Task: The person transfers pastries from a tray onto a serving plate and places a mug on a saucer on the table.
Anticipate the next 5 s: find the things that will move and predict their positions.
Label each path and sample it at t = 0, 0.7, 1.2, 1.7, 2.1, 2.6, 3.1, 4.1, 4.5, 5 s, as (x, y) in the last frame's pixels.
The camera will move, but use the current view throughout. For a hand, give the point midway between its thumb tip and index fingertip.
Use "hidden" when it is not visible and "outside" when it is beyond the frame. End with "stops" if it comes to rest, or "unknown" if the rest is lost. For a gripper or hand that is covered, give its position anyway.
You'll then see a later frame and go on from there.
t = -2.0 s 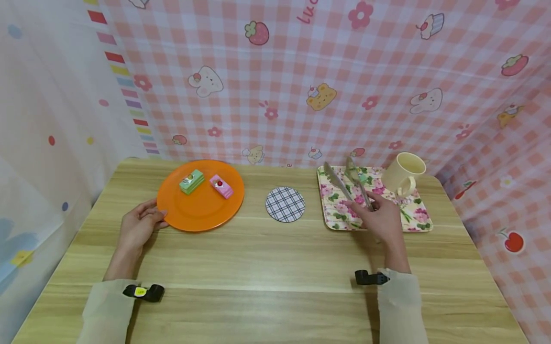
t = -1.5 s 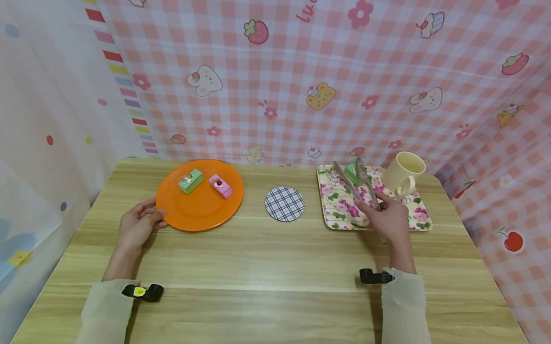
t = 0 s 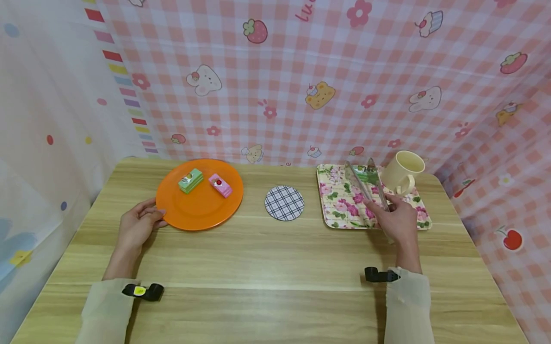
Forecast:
metal tongs: (375, 195) (375, 196) (376, 194) (367, 198) (365, 197) (370, 195) (361, 195) (333, 195) (320, 199) (303, 205)
green rectangular pastry: (362, 173) (354, 171) (353, 171) (353, 171) (354, 169) (357, 165) (344, 163) (311, 164) (295, 168) (275, 174)
right hand: (369, 195) (367, 195) (369, 193) (359, 201) (359, 196) (361, 195) (351, 193) (326, 194) (314, 197) (298, 204)

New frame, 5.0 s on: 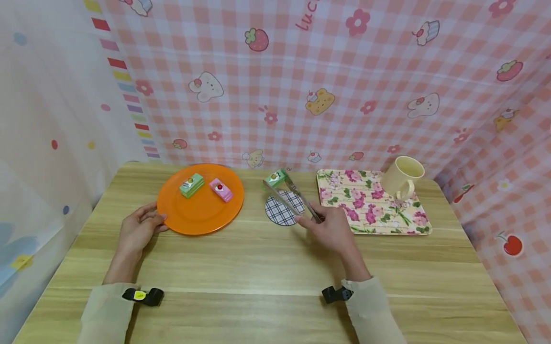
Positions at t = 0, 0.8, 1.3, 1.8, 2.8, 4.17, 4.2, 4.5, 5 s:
metal tongs: (303, 209) (278, 220) (262, 223) (249, 223) (232, 222) (234, 225) (234, 225) (234, 225) (239, 225)
green rectangular pastry: (275, 179) (248, 191) (228, 195) (214, 197) (198, 201) stops
right hand: (299, 208) (276, 218) (258, 221) (244, 223) (228, 221) (229, 226) (230, 226) (230, 227) (234, 225)

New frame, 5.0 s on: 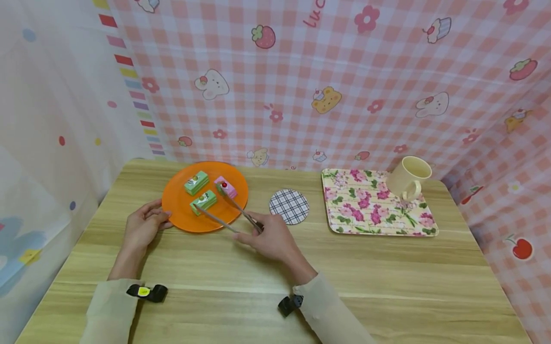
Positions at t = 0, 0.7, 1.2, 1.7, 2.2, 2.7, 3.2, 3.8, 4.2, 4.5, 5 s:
metal tongs: (244, 224) (258, 221) (274, 212) (296, 204) (316, 201) (333, 204) (346, 208) (363, 216) (371, 221) (368, 224) (366, 228)
right hand: (238, 223) (253, 221) (270, 211) (289, 202) (309, 199) (324, 202) (338, 207) (358, 212) (366, 216) (363, 219) (362, 224)

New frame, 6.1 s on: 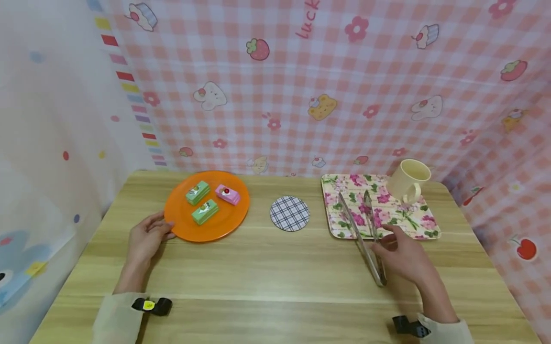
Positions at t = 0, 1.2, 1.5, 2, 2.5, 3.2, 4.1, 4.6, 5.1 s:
cream mug: (409, 181) (409, 181) (409, 181) (409, 181) (409, 179) (409, 180) (408, 177) (403, 176) (388, 176)
left hand: (173, 214) (182, 203) (197, 206) (226, 213) (252, 219) (268, 213) (278, 209) stops
right hand: (370, 230) (404, 195) (408, 191) (407, 192) (402, 189) (402, 186) (406, 183) (403, 183) (390, 184)

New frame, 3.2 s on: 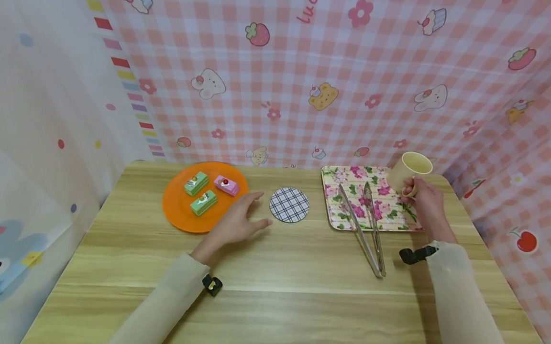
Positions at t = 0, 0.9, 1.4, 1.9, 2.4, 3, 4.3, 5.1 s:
cream mug: (410, 173) (410, 170) (404, 168) (389, 169) (374, 171) (345, 178) (297, 188) (290, 191)
left hand: (267, 205) (277, 202) stops
right hand: (403, 178) (408, 176) (404, 175) (391, 177) (376, 181) (352, 189) (306, 199) (300, 203)

